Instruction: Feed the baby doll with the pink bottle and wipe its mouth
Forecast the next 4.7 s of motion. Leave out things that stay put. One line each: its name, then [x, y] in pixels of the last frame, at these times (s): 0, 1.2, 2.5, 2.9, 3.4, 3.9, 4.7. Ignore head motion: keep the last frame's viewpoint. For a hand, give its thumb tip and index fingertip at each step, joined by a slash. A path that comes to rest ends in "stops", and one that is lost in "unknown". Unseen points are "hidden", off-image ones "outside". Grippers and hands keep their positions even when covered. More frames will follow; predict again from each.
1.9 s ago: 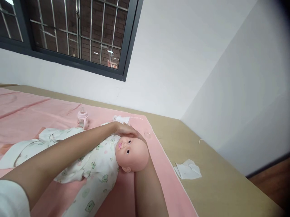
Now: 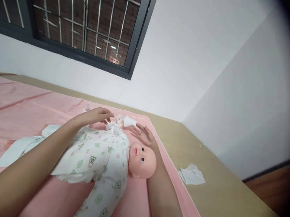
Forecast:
white tissue: [130, 122] [127, 136] [129, 162] [129, 163] [128, 158] [129, 155] [131, 156]
left hand: [116, 116]/[114, 119] [128, 138]/[127, 129] [134, 153]/[126, 150] [131, 151]/[124, 152] [128, 146]/[125, 149] [130, 144]/[130, 149] [123, 147]/[138, 150]
right hand: [144, 125]/[137, 125] [133, 130]/[133, 121] [140, 131]/[139, 131] stops

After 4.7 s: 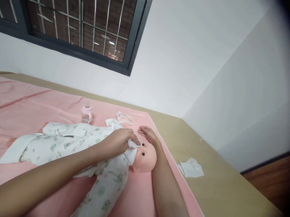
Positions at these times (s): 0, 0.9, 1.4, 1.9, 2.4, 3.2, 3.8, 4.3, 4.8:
white tissue: [132, 151] [133, 158] [132, 162] [130, 157] [131, 151] [131, 151] [130, 137] [122, 116] [138, 117]
left hand: [123, 143]/[139, 145] [129, 148]/[126, 149] [130, 147]/[125, 151] [129, 144]/[126, 148] [129, 141]/[129, 146] [125, 143]/[137, 148] [123, 134]/[135, 135] [118, 116]/[122, 117] [94, 100]/[96, 93]
right hand: [141, 127]/[141, 127] [142, 127]/[140, 127] [141, 128]/[140, 127] [141, 127]/[140, 127] [141, 128]/[140, 127] [141, 128]/[140, 128] [141, 121]/[140, 120] [125, 119]/[124, 119] [142, 111]/[144, 109]

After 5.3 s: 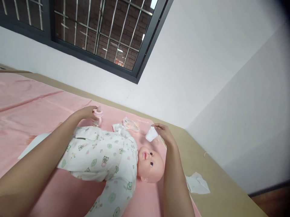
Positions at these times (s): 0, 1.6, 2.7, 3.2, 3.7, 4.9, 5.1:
white tissue: [151, 134] [133, 124] stops
pink baby bottle: [97, 116] hidden [131, 126] [131, 128] [129, 130] [125, 133] [125, 130]
clear bottle cap: [157, 142] [157, 138] [154, 126] [145, 128] [143, 131] [137, 134] [138, 131]
right hand: [155, 128]/[152, 126] [155, 139]/[160, 135] [148, 129]/[151, 119] [140, 135]/[143, 123] [140, 137]/[142, 128] [133, 142]/[137, 131] [134, 140]/[138, 128]

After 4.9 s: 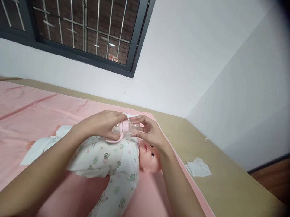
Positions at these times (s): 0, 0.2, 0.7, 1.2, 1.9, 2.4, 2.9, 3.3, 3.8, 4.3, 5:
pink baby bottle: [123, 128] [123, 125] [135, 119] [157, 127] [157, 129] stops
clear bottle cap: [135, 127] [135, 125] [148, 117] [163, 121] [161, 123] [161, 123] [161, 123] [161, 123] [161, 123] [161, 123] [163, 124]
left hand: [116, 132]/[125, 126] [117, 130]/[126, 123] [129, 128]/[135, 109] [121, 131]/[115, 136] [97, 126]/[104, 123] [95, 129]/[97, 129] unknown
right hand: [131, 136]/[134, 125] [132, 134]/[134, 122] [140, 122]/[145, 109] [158, 121]/[164, 116] [163, 123]/[165, 121] [166, 131]/[165, 130] [166, 133]/[166, 132] [166, 131]/[165, 132] [166, 131]/[165, 132] [169, 128]/[169, 126] [160, 125]/[165, 120]

